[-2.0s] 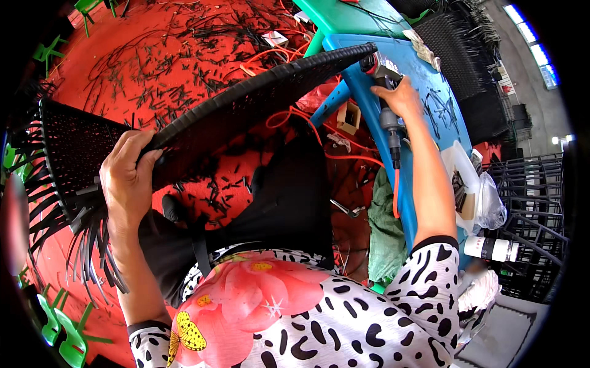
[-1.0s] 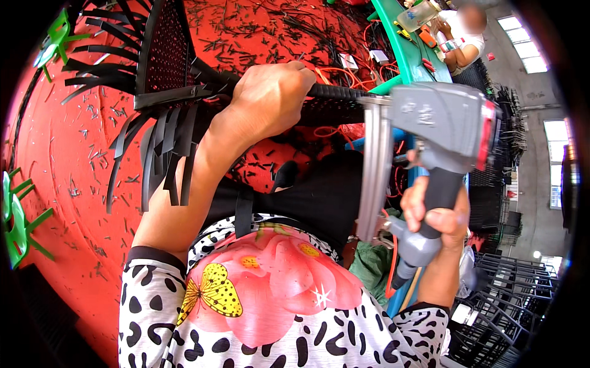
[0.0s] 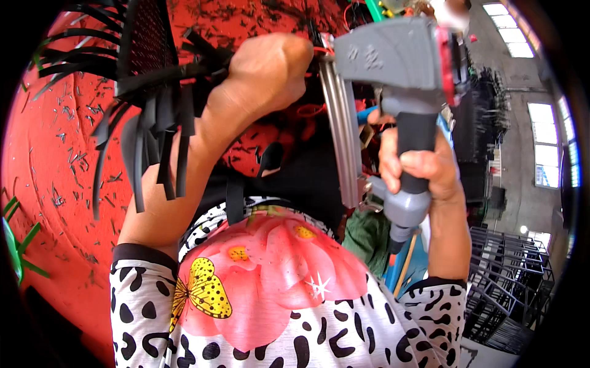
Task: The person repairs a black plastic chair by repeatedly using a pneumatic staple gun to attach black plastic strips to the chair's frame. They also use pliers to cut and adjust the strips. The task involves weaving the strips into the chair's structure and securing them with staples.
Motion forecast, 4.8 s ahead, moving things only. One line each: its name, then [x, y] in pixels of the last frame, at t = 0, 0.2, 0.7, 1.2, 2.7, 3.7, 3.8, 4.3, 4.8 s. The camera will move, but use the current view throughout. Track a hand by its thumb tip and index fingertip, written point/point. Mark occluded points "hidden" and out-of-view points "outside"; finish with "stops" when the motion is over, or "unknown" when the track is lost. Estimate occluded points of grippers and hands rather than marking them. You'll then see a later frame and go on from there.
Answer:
black woven plastic chair: [207, 69] [209, 74] [298, 83] [305, 77] [291, 70] [298, 79] [300, 82] [200, 70] [281, 75]
gray pneumatic staple gun: [401, 110] [436, 131] [473, 162] [437, 133] [434, 128] stops
wooden-handled hammer: [407, 262] [407, 262] [407, 262] hidden [407, 249] [382, 70] [366, 72] [413, 181] [410, 229]
left hand: [293, 67]/[299, 62] [289, 74]/[293, 65] [287, 69]/[288, 56] [261, 57]/[266, 42] [277, 48]/[284, 20] [280, 65]/[286, 6] [280, 65]/[288, 6] [293, 71]/[291, 7] [273, 55]/[275, 3]
right hand: [409, 157]/[375, 121] [421, 164]/[387, 123] [452, 158]/[446, 146] [415, 114]/[414, 122] [406, 246]/[406, 246] [362, 113]/[364, 75] [354, 110]/[355, 74] [405, 197]/[414, 185] [411, 231]/[420, 228]

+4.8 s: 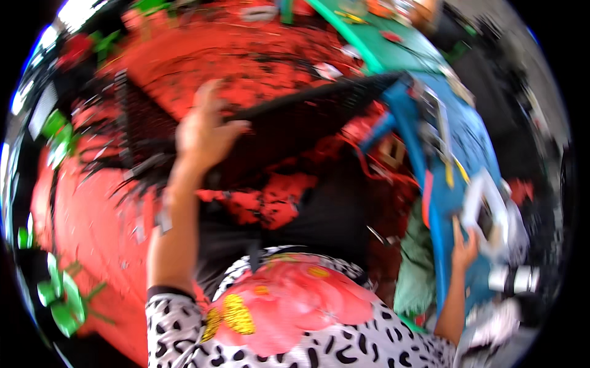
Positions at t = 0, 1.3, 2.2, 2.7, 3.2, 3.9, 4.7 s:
black woven plastic chair: [254, 138] [249, 139] [257, 141] [251, 141] [242, 146] [221, 159] [228, 159]
wooden-handled hammer: [458, 235] hidden hidden hidden hidden [423, 251] [423, 251]
yellow-handled cutting pliers: [454, 170] [351, 114] [272, 117] [340, 104] [383, 138] [432, 185] [432, 185]
black plastic strip: hidden hidden hidden hidden [223, 179] [227, 116] [236, 146]
left hand: [240, 124]/[221, 82] [233, 136]/[225, 83] [241, 141]/[229, 85] [239, 139]/[230, 84] [236, 96]/[231, 78] [213, 89]/[227, 81] [239, 106]/[244, 91]
right hand: [460, 237]/[469, 231] [358, 131]/[360, 94] [300, 130]/[292, 98] [349, 115]/[352, 91] [423, 137]/[432, 120] [236, 148]/[225, 141] [271, 148]/[271, 142]

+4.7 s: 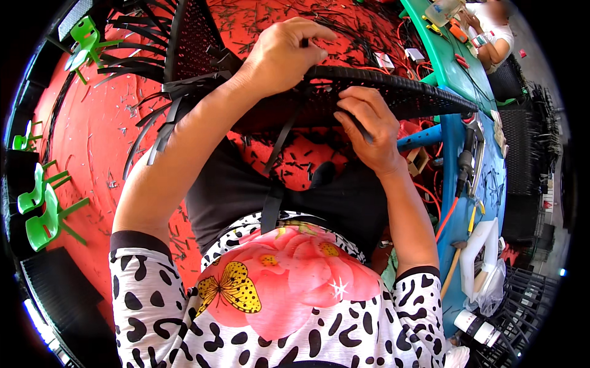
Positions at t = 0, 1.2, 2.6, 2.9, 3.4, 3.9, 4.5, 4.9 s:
black woven plastic chair: [286, 103] [239, 92] [232, 88] [231, 92] [231, 94] [230, 83] [232, 77] [229, 85]
black plastic strip: [300, 92] [348, 69] [328, 70] [319, 73] [322, 78] [322, 67] [325, 66] [330, 87]
left hand: [319, 52]/[329, 41] [325, 96]/[318, 84] [328, 91]/[314, 73] [324, 111]/[326, 88] [315, 112]/[330, 92] [310, 99]/[327, 81] [308, 94]/[325, 78] [311, 91]/[325, 76]
right hand: [338, 109]/[344, 103] [341, 46]/[350, 73] [309, 56]/[321, 58] [299, 70]/[319, 79] [333, 95]/[309, 77] [325, 76]/[313, 74] [330, 82]/[317, 83] [329, 116]/[337, 90]

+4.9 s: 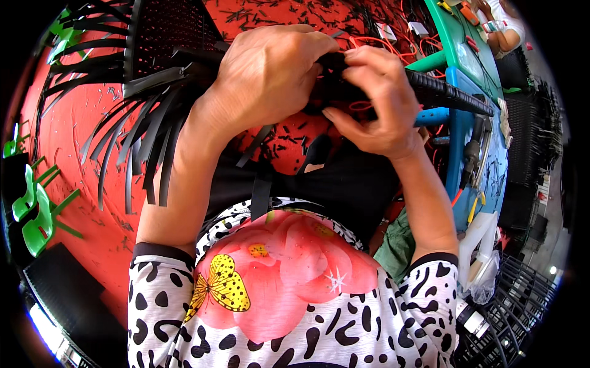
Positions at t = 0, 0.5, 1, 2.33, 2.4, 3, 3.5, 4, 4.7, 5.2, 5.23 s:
black woven plastic chair: [203, 64] [201, 76] [204, 75] [355, 75] [347, 75] [330, 88] [217, 79] [215, 75] [220, 78] stops
gray pneumatic staple gun: [477, 152] [477, 152] [477, 152] [477, 152] [477, 152] [475, 147] [500, 175] [437, 171] [441, 154] [495, 175] [495, 179]
black plastic strip: [332, 63] [320, 57] [321, 46] hidden hidden hidden [340, 45] hidden hidden hidden hidden
left hand: [308, 67]/[326, 49] [306, 71]/[321, 41] [309, 72]/[324, 33] [290, 37]/[296, 24] [287, 41]/[292, 28] [305, 85]/[311, 64] [324, 80]/[329, 63] [332, 77]/[335, 63] [330, 78]/[336, 61] [322, 77]/[329, 55] [320, 77]/[327, 54]
right hand: [330, 98]/[343, 68] [337, 70]/[341, 63] [325, 54]/[326, 55] [409, 61]/[433, 39] [429, 65]/[454, 46] [466, 132]/[470, 137] [494, 200]/[497, 158] [421, 253]/[417, 230] [430, 232]/[420, 214] [493, 206]/[485, 165] [495, 196]/[488, 161]

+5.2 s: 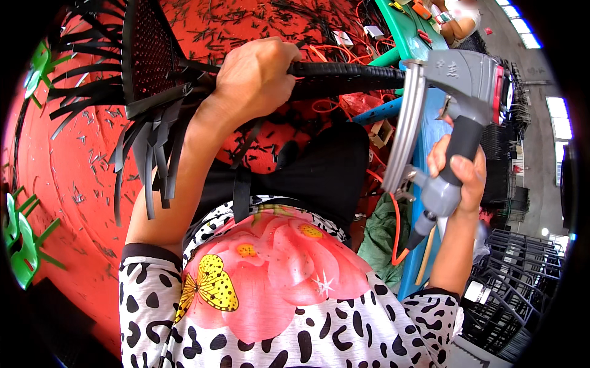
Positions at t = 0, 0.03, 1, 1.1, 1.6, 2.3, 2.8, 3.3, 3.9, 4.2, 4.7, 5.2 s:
black woven plastic chair: [198, 83] [199, 81] [300, 60] [298, 60] [282, 70] [197, 69] [298, 74] [300, 79] [281, 61] [279, 62] [279, 70] [272, 71]
gray pneumatic staple gun: [452, 133] [454, 139] [439, 129] stops
wooden-handled hammer: [427, 256] [427, 256] [427, 256] [431, 242] [434, 246] [337, 55] [441, 121] [447, 224] [435, 221] stops
yellow-handled cutting pliers: [448, 181] [448, 181] [448, 181] [448, 181] [448, 181] [448, 181] [448, 181] [448, 181] [449, 182] [466, 118] [336, 53] [352, 53]
black plastic strip: hidden hidden hidden hidden [285, 21] [287, 25] [267, 22] [249, 20] [260, 28] [270, 28] [278, 37] [277, 28]
left hand: [285, 77]/[290, 58] [284, 77]/[289, 57] [221, 38]/[230, 24] [221, 34]/[228, 20] [271, 53]/[278, 30] [280, 62]/[289, 36] [277, 60]/[291, 25] [249, 37]/[254, 10] [263, 48]/[269, 19] [266, 44]/[277, 18] [268, 47]/[292, 25] [267, 39]/[291, 20]
right hand: [455, 158]/[441, 129] [456, 152]/[445, 126] [446, 184]/[451, 185] [433, 212]/[441, 214] [437, 237]/[446, 229] [363, 102]/[358, 63] [405, 146]/[417, 123] [423, 228]/[436, 219] [445, 180]/[452, 172] [462, 121]/[468, 110] [349, 74]/[341, 41] [358, 73]/[357, 50]

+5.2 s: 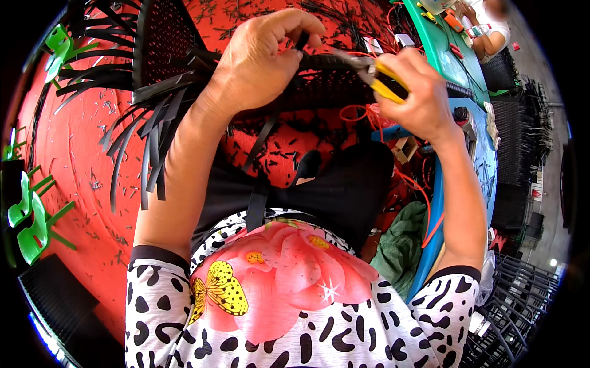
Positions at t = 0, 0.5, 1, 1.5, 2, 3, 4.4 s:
black woven plastic chair: [295, 87] [283, 87] [281, 96] [264, 90] [269, 96] [321, 101] [256, 113]
yellow-handled cutting pliers: [380, 76] [465, 195] [466, 205] stops
left hand: [291, 52]/[317, 32] [291, 35]/[303, 11] [303, 44]/[313, 27] [332, 211]/[349, 198] [325, 209]/[335, 194] [311, 64]/[332, 45] [300, 169]/[307, 138]
right hand: [385, 93]/[385, 69] [465, 183]/[481, 180] [312, 111]/[314, 101] [302, 97]/[299, 63] [308, 77]/[308, 71] [347, 51]/[339, 60] [318, 200]/[322, 181]

